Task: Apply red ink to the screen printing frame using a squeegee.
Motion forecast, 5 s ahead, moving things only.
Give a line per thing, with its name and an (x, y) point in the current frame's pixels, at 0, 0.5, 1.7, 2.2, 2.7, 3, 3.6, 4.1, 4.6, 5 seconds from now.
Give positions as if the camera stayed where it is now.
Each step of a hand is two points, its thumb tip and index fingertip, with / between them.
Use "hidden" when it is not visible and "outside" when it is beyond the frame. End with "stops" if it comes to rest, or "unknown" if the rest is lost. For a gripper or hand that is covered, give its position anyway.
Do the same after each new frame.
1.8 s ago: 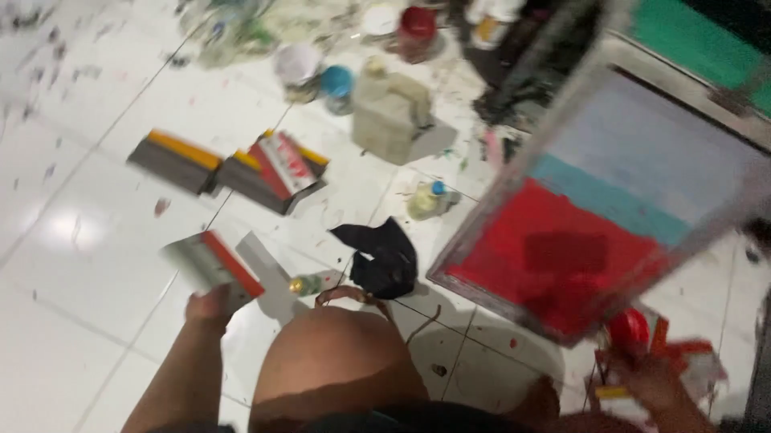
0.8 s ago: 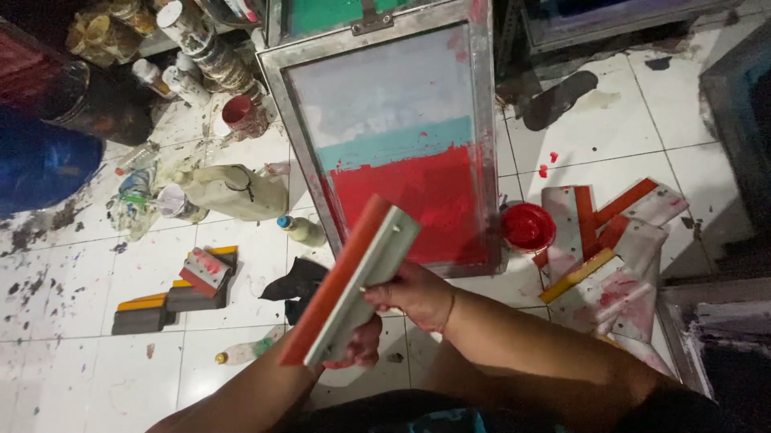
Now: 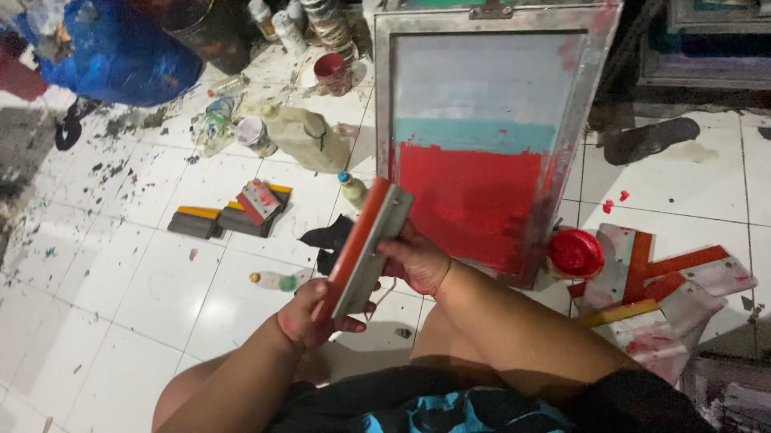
squeegee with silver handle and orange blade: (366, 250) (402, 293) (582, 149) (593, 177) (576, 174) (579, 175) (542, 165) (628, 154) (660, 284) (713, 315)
metal screen printing frame with red and teal mesh: (479, 147) (479, 147) (479, 147) (479, 147) (467, 155) (460, 156) (376, 137) (232, 88) (342, 117) (337, 129)
left hand: (327, 287)/(370, 281) (386, 329)/(410, 306) (357, 206)/(366, 214) (363, 168)/(363, 180) (374, 179)/(370, 186) (362, 182)/(363, 191) (278, 176)/(283, 182) (52, 172)/(89, 164) (129, 187)/(152, 173) (129, 207)/(148, 192)
right hand: (373, 246)/(377, 220) (398, 277)/(430, 249) (585, 155)/(571, 150) (597, 177)/(589, 176) (569, 174)/(568, 172) (574, 178)/(569, 175) (546, 178)/(538, 163) (621, 242)/(641, 152) (658, 372)/(716, 264) (732, 412)/outside

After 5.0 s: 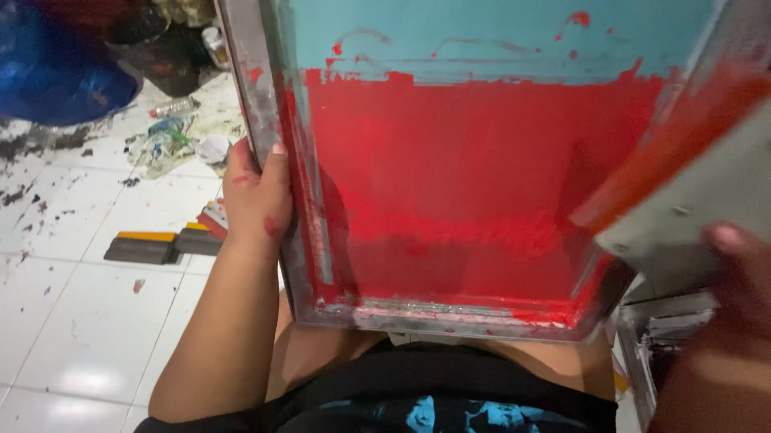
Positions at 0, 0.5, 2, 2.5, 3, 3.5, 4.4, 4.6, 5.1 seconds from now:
squeegee with silver handle and orange blade: (693, 186) (447, 141) (394, 184) (412, 228) (400, 160) (409, 258) (416, 140) (414, 154) (434, 234)
metal screen printing frame with red and teal mesh: (482, 78) (501, 77) (453, 105) (475, 101) (457, 100) (465, 101) (465, 87) (469, 91) (474, 94)
left hand: (276, 147)/(272, 143) (303, 152)/(290, 141) (261, 167)/(269, 147) (273, 160)/(279, 144) (264, 169)/(267, 145) (273, 160)/(278, 142) (263, 171)/(266, 146) (264, 172)/(267, 147) (276, 167)/(274, 147)
right hand: (715, 234)/(713, 253) (457, 218)/(454, 131) (390, 201)/(375, 177) (422, 287)/(393, 221) (398, 190)/(384, 159) (409, 280)/(389, 255) (422, 186)/(398, 140) (421, 186)/(392, 156) (426, 283)/(411, 225)

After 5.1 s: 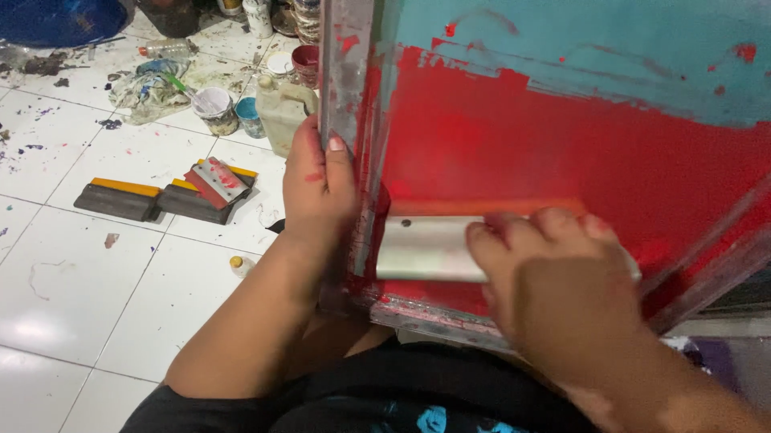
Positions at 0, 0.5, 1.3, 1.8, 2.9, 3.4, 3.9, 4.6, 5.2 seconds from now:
squeegee with silver handle and orange blade: (500, 244) (500, 168) (477, 220) (516, 166) (654, 217) (723, 258) (700, 234) (665, 200) (648, 266)
metal screen printing frame with red and teal mesh: (572, 99) (560, 95) (553, 90) (556, 94) (561, 96) (575, 91) (566, 106) stops
left hand: (334, 142)/(327, 119) (331, 145)/(329, 117) (332, 138)/(327, 112) (332, 137)/(326, 110) (336, 139)/(323, 112) (334, 138)/(323, 115) (310, 135)/(318, 141) (315, 143)/(315, 142) (321, 145)/(318, 141)
right hand: (482, 295)/(474, 231) (512, 203)/(527, 184) (475, 244)/(467, 207) (536, 236)/(529, 159) (655, 265)/(699, 199) (766, 269)/(707, 243) unknown

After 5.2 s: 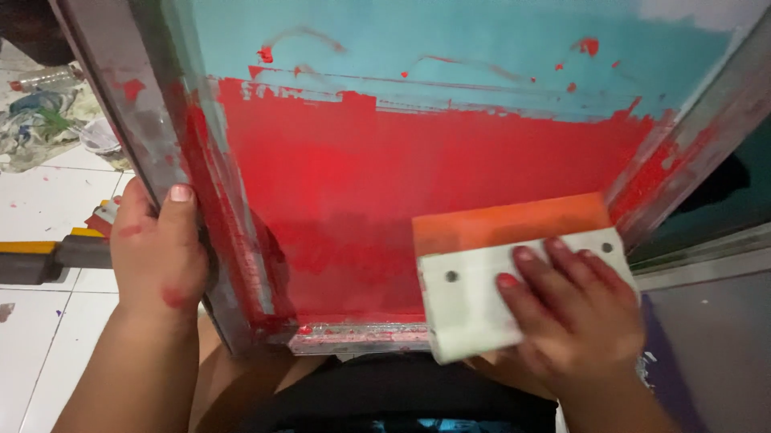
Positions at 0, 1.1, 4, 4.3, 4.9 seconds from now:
squeegee with silver handle and orange blade: (524, 274) (530, 220) hidden (494, 40) (384, 96)
metal screen printing frame with red and teal mesh: (440, 111) (462, 97) (409, 130) (425, 132) (422, 129)
left hand: (179, 193)/(184, 185) (194, 201)/(183, 189) (186, 208)/(183, 187) (190, 209)/(183, 186) (194, 199)/(190, 193)
right hand: (464, 350)/(503, 282) (539, 255)/(522, 225) unknown

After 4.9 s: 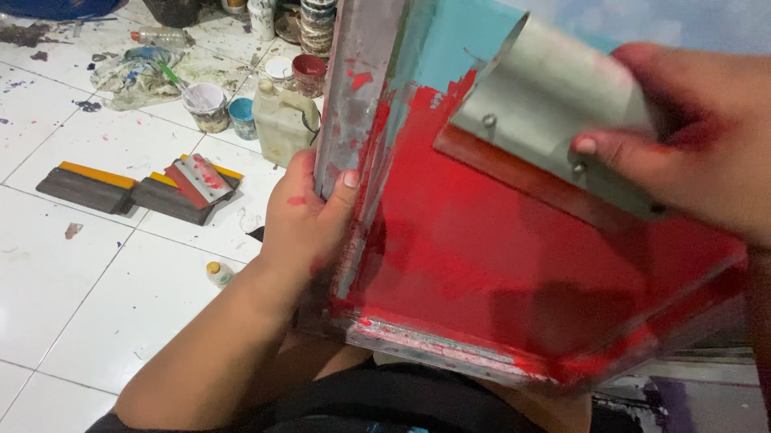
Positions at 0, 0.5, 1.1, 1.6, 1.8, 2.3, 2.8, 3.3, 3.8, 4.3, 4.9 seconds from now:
squeegee with silver handle and orange blade: (560, 126) (567, 147) (502, 233) (530, 244) (558, 173) (529, 195) (471, 289) (513, 271) (474, 302) (505, 191) (494, 276)
metal screen printing frame with red and teal mesh: (572, 162) (567, 156) (563, 149) (574, 150) (571, 151) (562, 143) stops
left hand: (350, 173)/(333, 167) (351, 170)/(335, 165) (349, 171)/(334, 162) (353, 168)/(338, 158) (349, 174)/(332, 164) (344, 174)/(329, 168) (349, 168)/(334, 158) (352, 161)/(334, 157) (342, 157)/(334, 156) (336, 162)/(330, 161) (339, 165)/(334, 158)
right hand: (577, 143)/(595, 113) (592, 203)/(622, 153) (468, 257)/(451, 237) (505, 260)/(495, 258) (536, 222)/(512, 186) (488, 223)/(471, 201) (444, 323)/(424, 298) (486, 292)/(472, 278) (454, 326)/(437, 284) (493, 244)/(499, 175) (474, 307)/(463, 248)

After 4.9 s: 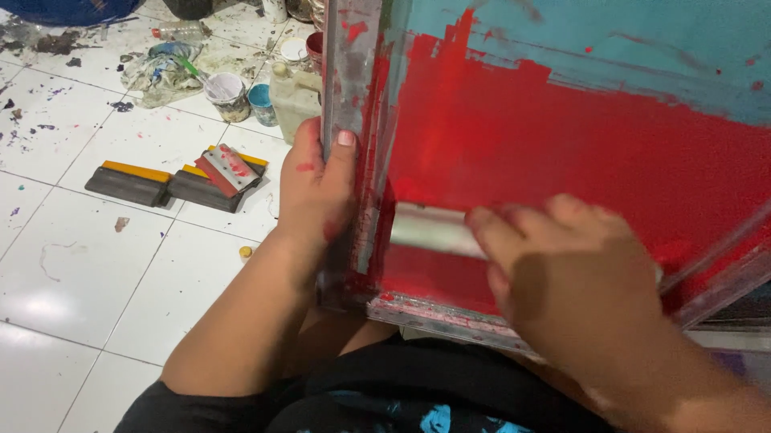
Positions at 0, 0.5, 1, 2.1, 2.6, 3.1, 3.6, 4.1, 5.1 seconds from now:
squeegee with silver handle and orange blade: (512, 241) (517, 179) (466, 284) (467, 304) (521, 222) (474, 200) (474, 191) (451, 239) (430, 303)
metal screen printing frame with red and teal mesh: (584, 90) (577, 88) (579, 91) (573, 102) (581, 99) (568, 100) (566, 99) (558, 99) (564, 105)
left hand: (343, 135)/(340, 129) (337, 136)/(334, 130) (341, 128)/(344, 130) (329, 138)/(339, 137) (321, 150)/(336, 147) (310, 152)/(335, 139) (313, 152)/(335, 132) (312, 146)/(333, 141) (318, 141)/(340, 140)
right hand: (491, 274)/(477, 213) (489, 206)/(491, 168) (453, 308)/(437, 277) (466, 330)/(456, 288) (501, 249)/(477, 221) (449, 250)/(425, 188) (446, 226)/(425, 173) (417, 268)/(400, 236) (407, 314)/(399, 303)

